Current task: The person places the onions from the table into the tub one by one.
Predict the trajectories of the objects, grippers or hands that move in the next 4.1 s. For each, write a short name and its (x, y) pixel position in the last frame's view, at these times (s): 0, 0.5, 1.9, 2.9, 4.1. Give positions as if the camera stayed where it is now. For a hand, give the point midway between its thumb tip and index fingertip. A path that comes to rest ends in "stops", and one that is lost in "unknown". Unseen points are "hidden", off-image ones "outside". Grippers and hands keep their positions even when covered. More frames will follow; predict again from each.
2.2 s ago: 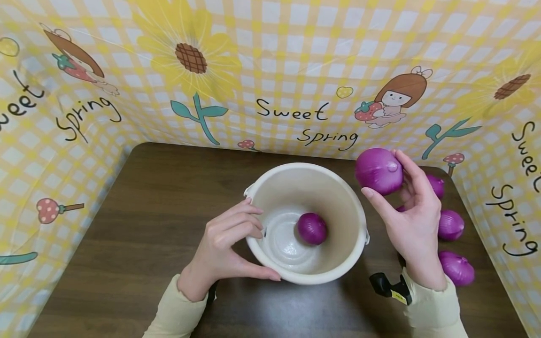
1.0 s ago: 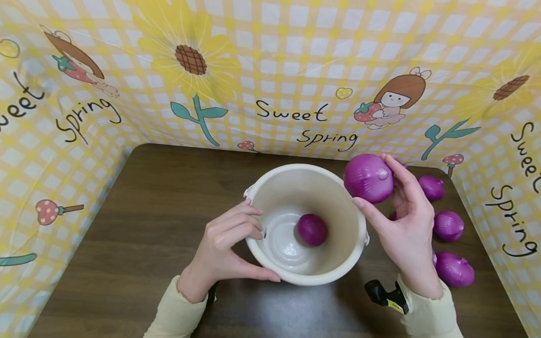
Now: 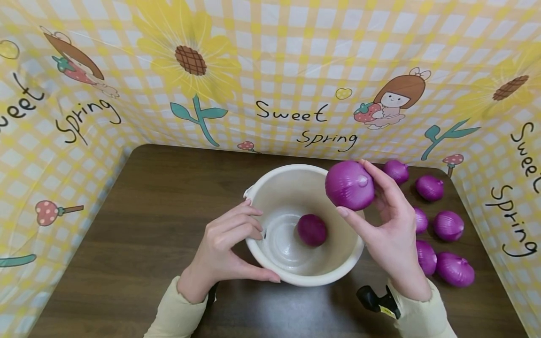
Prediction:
purple onion: (350, 186) (342, 189) (322, 198) (314, 200) (277, 247)
right hand: (343, 187) (334, 189) (313, 197) (305, 200) (300, 202)

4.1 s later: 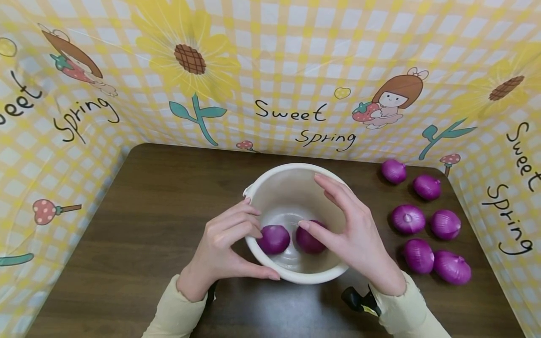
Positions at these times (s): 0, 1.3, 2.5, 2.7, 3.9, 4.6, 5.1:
right hand: (300, 201) (314, 196) (338, 191) (343, 189) (360, 193) (367, 195) (371, 198)

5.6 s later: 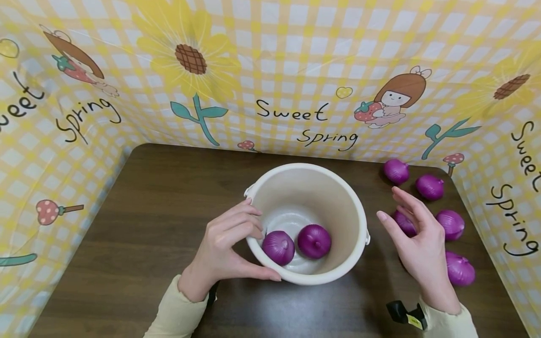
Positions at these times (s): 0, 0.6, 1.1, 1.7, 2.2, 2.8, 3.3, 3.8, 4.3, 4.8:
right hand: (375, 201) (379, 204) (386, 206) (395, 209) (403, 213) (409, 216) (413, 221) (413, 229) (410, 236) (406, 240)

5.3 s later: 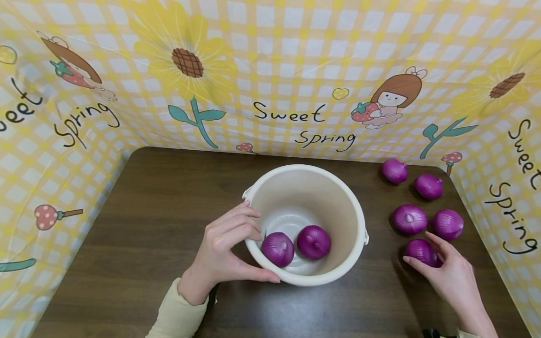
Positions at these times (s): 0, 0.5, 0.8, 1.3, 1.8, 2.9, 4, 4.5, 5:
purple onion: (419, 256) (420, 255) (420, 255) (419, 255) (418, 253) (410, 242) (397, 231) (393, 227) (392, 221)
right hand: (403, 244) (403, 247) (404, 251) (403, 251) (402, 250) (395, 236) (383, 225) (380, 223) (379, 218)

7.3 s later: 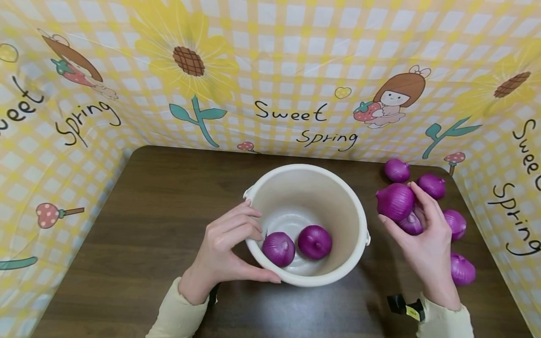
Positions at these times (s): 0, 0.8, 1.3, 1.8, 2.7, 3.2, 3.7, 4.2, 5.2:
purple onion: (396, 202) (408, 196) (411, 193) (409, 190) (402, 185) (392, 182) (387, 180) (378, 179) (350, 183)
right hand: (385, 202) (397, 197) (400, 194) (397, 190) (389, 185) (380, 181) (375, 179) (367, 178) (340, 184)

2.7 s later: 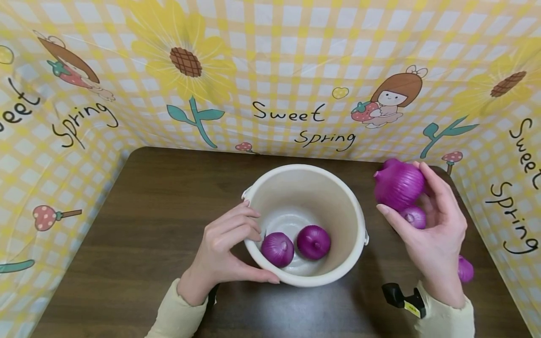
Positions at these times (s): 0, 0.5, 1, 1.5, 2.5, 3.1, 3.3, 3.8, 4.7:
purple onion: (400, 185) (389, 181) (384, 180) (376, 179) (347, 183) (332, 192) (328, 195) (319, 199) (314, 202)
right hand: (387, 185) (378, 181) (372, 179) (365, 178) (338, 184) (323, 194) (318, 195) (310, 200) (304, 204)

